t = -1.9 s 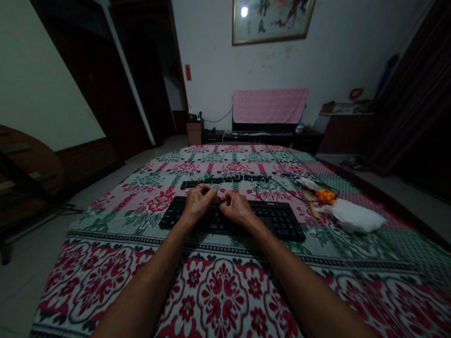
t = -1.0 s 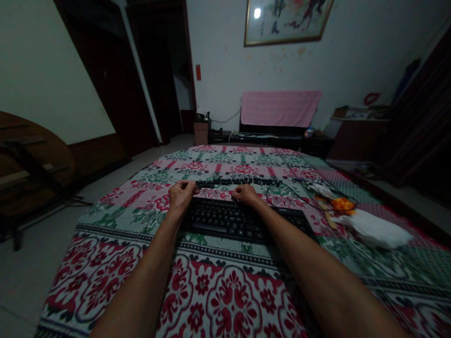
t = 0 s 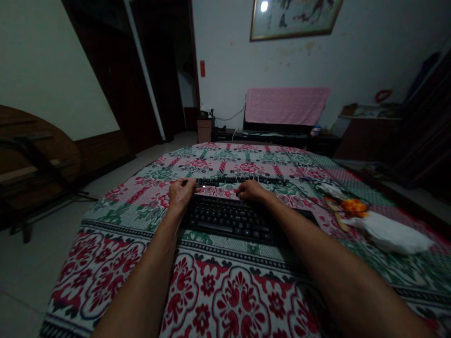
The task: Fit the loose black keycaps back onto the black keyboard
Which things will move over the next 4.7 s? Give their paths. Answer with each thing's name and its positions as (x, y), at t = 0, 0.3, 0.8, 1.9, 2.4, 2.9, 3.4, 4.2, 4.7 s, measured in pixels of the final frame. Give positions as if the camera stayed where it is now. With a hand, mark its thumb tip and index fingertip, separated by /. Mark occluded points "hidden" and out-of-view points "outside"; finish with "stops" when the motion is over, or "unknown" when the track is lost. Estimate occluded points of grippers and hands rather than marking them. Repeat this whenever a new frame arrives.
left hand: (197, 179)/(193, 180) (194, 178)/(191, 179) (196, 178)/(193, 180) (221, 192)/(217, 195) (223, 195)/(219, 198) (215, 194)/(212, 196) (216, 194)/(214, 195) (217, 195)/(214, 197) (220, 198)/(218, 196)
right hand: (241, 195)/(236, 194) (228, 188)/(225, 186) (225, 186)/(222, 184) (246, 203)/(244, 204) (245, 201)/(241, 205) (236, 197)/(233, 201) (233, 199)/(227, 200) stops

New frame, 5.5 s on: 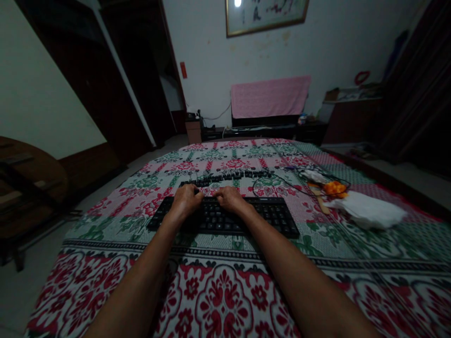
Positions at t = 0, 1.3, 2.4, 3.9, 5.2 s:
left hand: (201, 193)/(199, 193) (200, 185)/(199, 186) (195, 184)/(192, 185) (198, 189)/(195, 189) (205, 195)/(202, 196)
right hand: (219, 198)/(212, 198) (207, 201)/(206, 201) (220, 194)/(217, 190) (219, 191)/(217, 190) (223, 200)/(219, 199)

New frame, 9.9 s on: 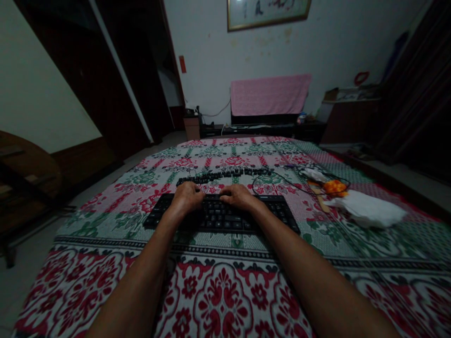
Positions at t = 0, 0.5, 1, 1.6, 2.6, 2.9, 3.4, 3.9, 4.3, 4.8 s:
small thin metal pry tool: hidden hidden hidden hidden (206, 192) (206, 190) (210, 187) (209, 185) (201, 182) (200, 182)
left hand: (200, 195)/(199, 197) (199, 189)/(196, 192) (205, 190)/(200, 191) (203, 191)/(201, 193) (201, 183)/(201, 184) (205, 181)/(204, 182) (210, 185)/(209, 181) (206, 185)/(205, 182) (198, 182)/(196, 179) (196, 182)/(196, 179)
right hand: (222, 198)/(219, 197) (222, 198)/(219, 197) (222, 198)/(219, 197) (222, 198)/(218, 197) (216, 197)/(211, 193) (212, 199)/(208, 198) (217, 193)/(210, 191) (220, 193)/(213, 190) (221, 186)/(216, 184) (223, 187)/(218, 185)

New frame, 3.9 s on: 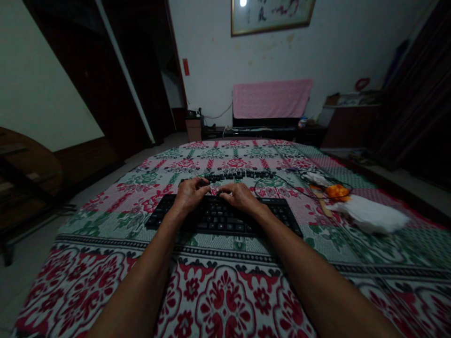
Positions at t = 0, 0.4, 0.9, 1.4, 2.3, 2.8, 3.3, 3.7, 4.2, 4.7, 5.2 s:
small thin metal pry tool: (212, 187) (204, 184) stops
left hand: (209, 187)/(208, 184) (201, 184)/(199, 181) stops
right hand: (223, 195)/(216, 193) (223, 188)/(219, 186) (226, 189)/(220, 188) (224, 188)/(222, 190) (222, 186)/(223, 189) (224, 187)/(219, 184) (221, 185)/(220, 185) (220, 184)/(220, 184) (217, 185)/(215, 181) (219, 185)/(216, 180) (227, 183)/(225, 181)

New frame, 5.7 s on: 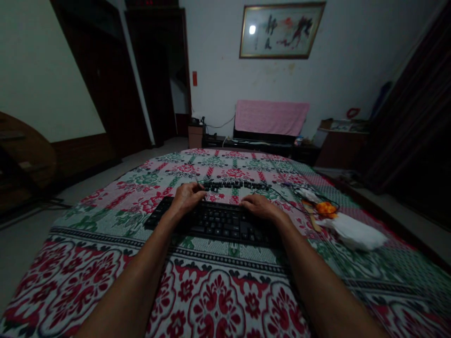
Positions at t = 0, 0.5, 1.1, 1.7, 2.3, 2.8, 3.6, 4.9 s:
left hand: (205, 192)/(205, 191) (210, 194)/(209, 193) (206, 200)/(205, 196) (207, 202)/(208, 195) (207, 199)/(205, 199) stops
right hand: (243, 203)/(241, 208) (247, 206)/(242, 209) (239, 203)/(235, 204) (232, 204)/(227, 205) (223, 208)/(223, 204) (223, 208)/(223, 206) (216, 226)/(217, 202) (215, 239)/(216, 205)

